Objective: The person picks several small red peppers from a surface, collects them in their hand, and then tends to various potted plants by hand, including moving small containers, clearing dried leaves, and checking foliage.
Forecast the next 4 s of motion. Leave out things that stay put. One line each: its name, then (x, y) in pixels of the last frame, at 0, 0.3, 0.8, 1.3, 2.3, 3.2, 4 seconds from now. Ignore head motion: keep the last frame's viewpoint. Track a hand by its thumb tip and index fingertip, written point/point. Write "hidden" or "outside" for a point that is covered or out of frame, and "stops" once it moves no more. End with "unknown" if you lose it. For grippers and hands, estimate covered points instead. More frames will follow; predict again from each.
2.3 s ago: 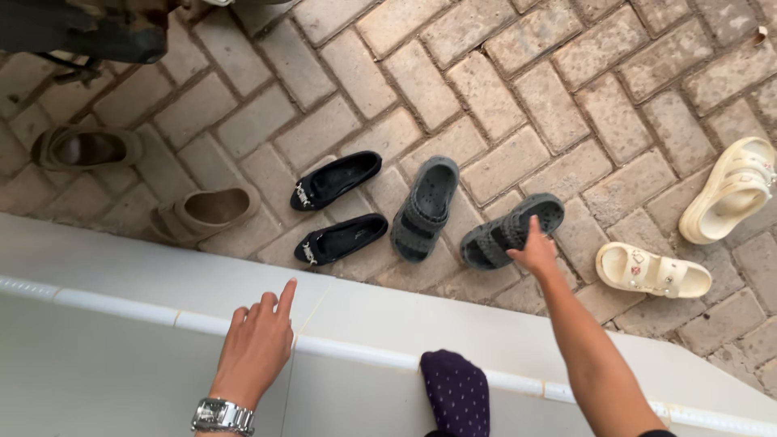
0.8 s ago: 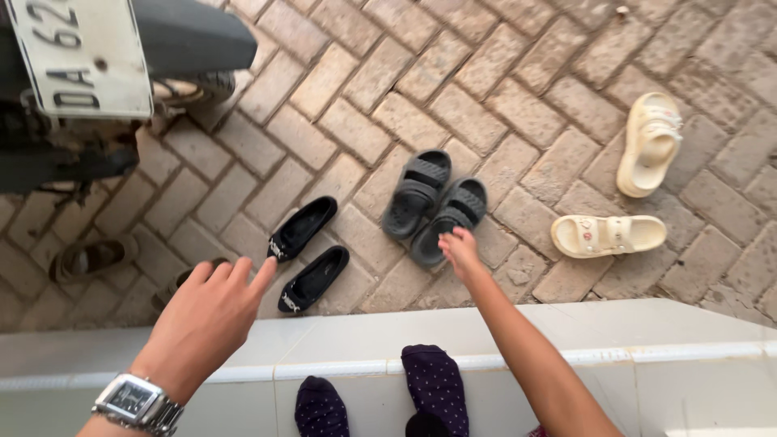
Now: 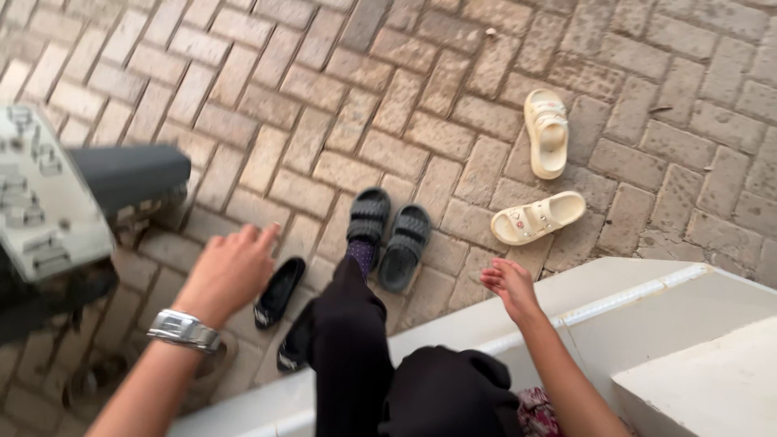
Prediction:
left hand: (269, 261)/(271, 226) (327, 191)/(328, 170) (283, 76)/(295, 44) outside outside outside outside
right hand: (498, 261)/(494, 260) (496, 216)/(492, 215) (443, 149)/(460, 114) (516, 1)/outside outside outside unknown

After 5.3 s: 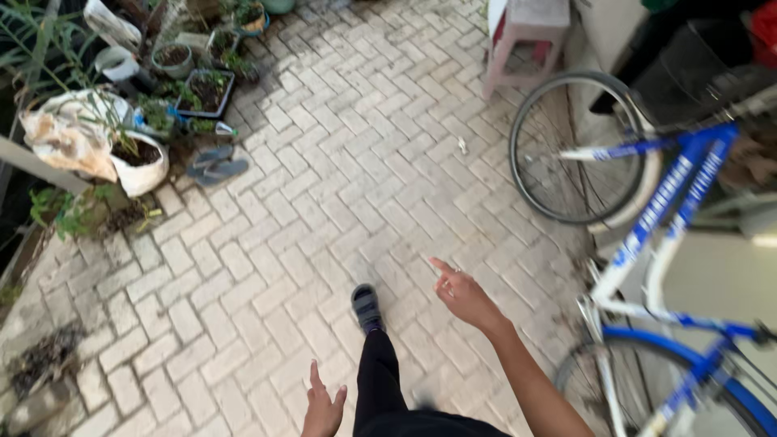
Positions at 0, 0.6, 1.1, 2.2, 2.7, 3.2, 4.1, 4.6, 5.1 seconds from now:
left hand: (346, 384)/(310, 359) (333, 126)/(317, 107) (329, 58)/(310, 51) outside outside outside outside (206, 2)/(206, 4) (208, 19)/(209, 21)
right hand: (439, 282)/(436, 255) (449, 165)/(456, 149) (421, 5)/outside outside outside outside outside (244, 6)/(242, 9) outside

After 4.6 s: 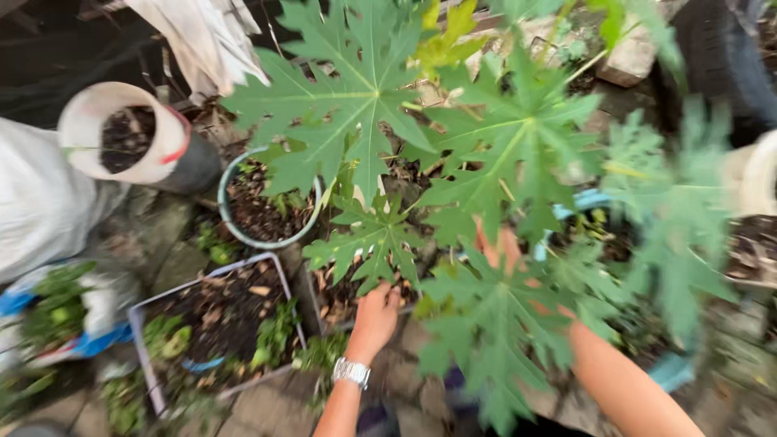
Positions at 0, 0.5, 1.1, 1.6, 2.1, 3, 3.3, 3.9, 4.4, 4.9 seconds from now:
yellow-green papaya leaves with stalks: (442, 294) (442, 294) (401, 284) (398, 291) (376, 312) (485, 417) (558, 411) (527, 316) (426, 188) (423, 142)
left hand: (396, 291)/(398, 277) (410, 220)/(411, 215) (407, 232)/(403, 216) (383, 215)/(389, 211) (364, 238)/(363, 225) (499, 318)/(501, 308) (503, 340)/(496, 337) (402, 280)/(406, 269) (346, 262)/(351, 253) (310, 273)/(319, 266)
right hand: (500, 286)/(493, 271) (583, 283)/(579, 266) (443, 173)/(444, 171) (445, 144)/(447, 132) (443, 191)/(430, 173) (490, 340)/(486, 329) (540, 373)/(541, 366) (579, 305)/(572, 304) (469, 200)/(469, 198) (439, 183)/(441, 172)

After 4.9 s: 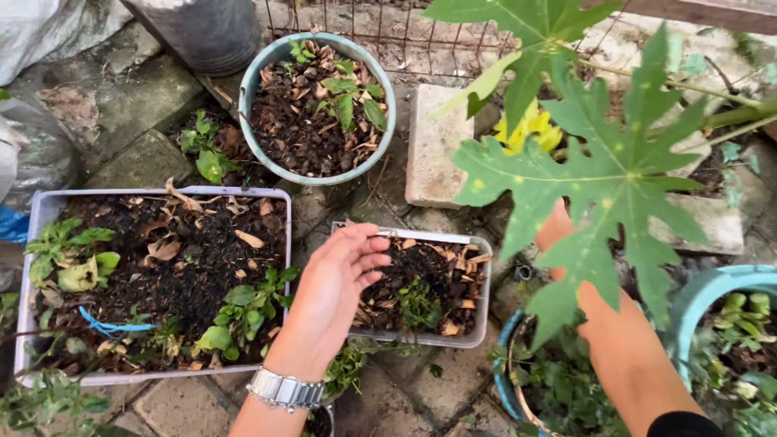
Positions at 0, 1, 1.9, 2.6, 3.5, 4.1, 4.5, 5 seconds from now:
yellow-green papaya leaves with stalks: (528, 131) (502, 199) hidden (506, 184) stops
small pot with bushy green plant: (346, 364) (346, 364) (346, 364) (346, 364) (346, 364) (320, 379) (373, 397) (433, 384)
left hand: (355, 237)/(372, 230) (363, 246)/(383, 247) (371, 254)/(389, 252) (261, 334)/(274, 323) (271, 436)/(272, 415) (298, 382)/(298, 381) (354, 404)/(351, 399) outside/(382, 400)
right hand: (521, 195)/(527, 181) (548, 216)/(550, 201) (535, 202)/(538, 186) (496, 320)/(488, 283) (430, 329)/(426, 330) (332, 406)/(341, 358) (397, 404)/(401, 359) (451, 405)/(458, 380)

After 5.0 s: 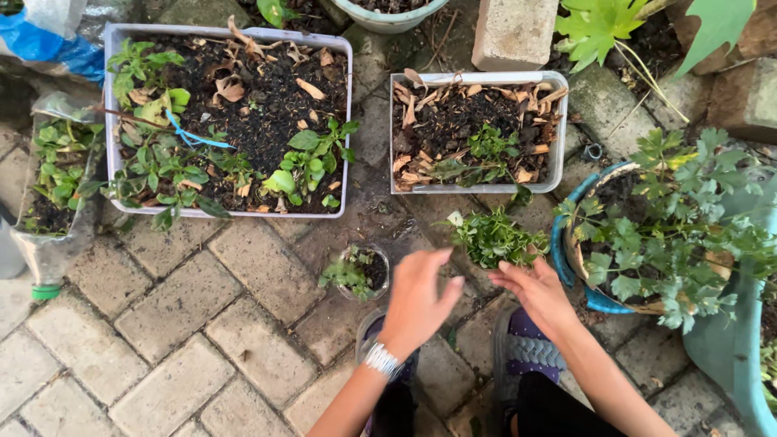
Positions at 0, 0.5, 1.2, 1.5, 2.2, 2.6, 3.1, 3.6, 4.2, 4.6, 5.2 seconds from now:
small pot with bushy green plant: (495, 239) (497, 237) (499, 238) (494, 235) (485, 223) stops
small clear cup with seedling: (359, 272) (360, 271) (386, 248) (403, 231) (391, 227) stops
left hand: (461, 285)/(443, 250) (386, 294)/(339, 273) (405, 273)/(369, 230) (418, 256)/(394, 217) (409, 271)/(367, 222) (370, 252)/(344, 224) (390, 251)/(369, 218) (498, 284)/(511, 259) (593, 328)/(650, 327) (563, 326)/(598, 330) (553, 407)/(579, 388)
right hand: (507, 266)/(514, 250) (476, 280)/(501, 264) (473, 263)/(504, 217) (475, 262)/(500, 212) (503, 284)/(529, 251) (613, 332)/(612, 323) (596, 301)/(589, 295) (592, 302)/(591, 306) outside (748, 428)/(737, 416) outside

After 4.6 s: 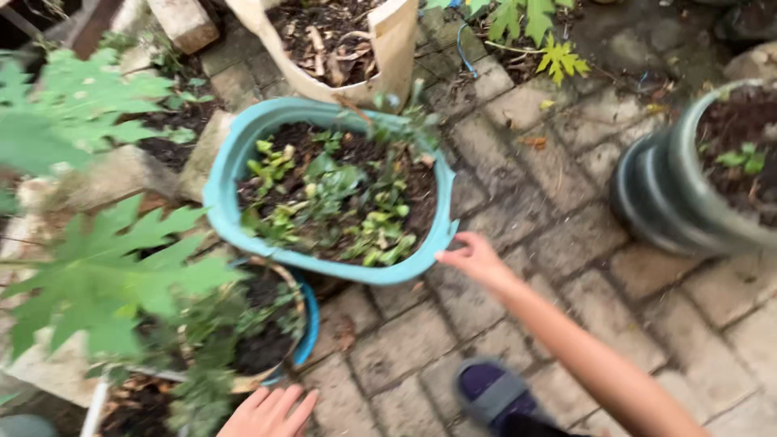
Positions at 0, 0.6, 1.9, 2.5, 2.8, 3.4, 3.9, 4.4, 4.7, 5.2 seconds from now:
left hand: (301, 421)/(312, 390) outside/(346, 432) (317, 215)/(307, 209) (316, 217)/(302, 206) (315, 200)/(313, 204) (329, 201)/(326, 201) (327, 205)/(321, 196) (330, 208)/(322, 196) (322, 210)/(314, 200) (321, 205)/(313, 201)
right hand: (440, 257)/(451, 239) (458, 260)/(456, 260) (319, 204)/(312, 201) (322, 136)/(313, 129) (325, 178)/(326, 169) (340, 190)/(343, 190) (338, 190)/(342, 193) (338, 194)/(341, 197) (349, 181)/(351, 185) (330, 206)/(332, 198)

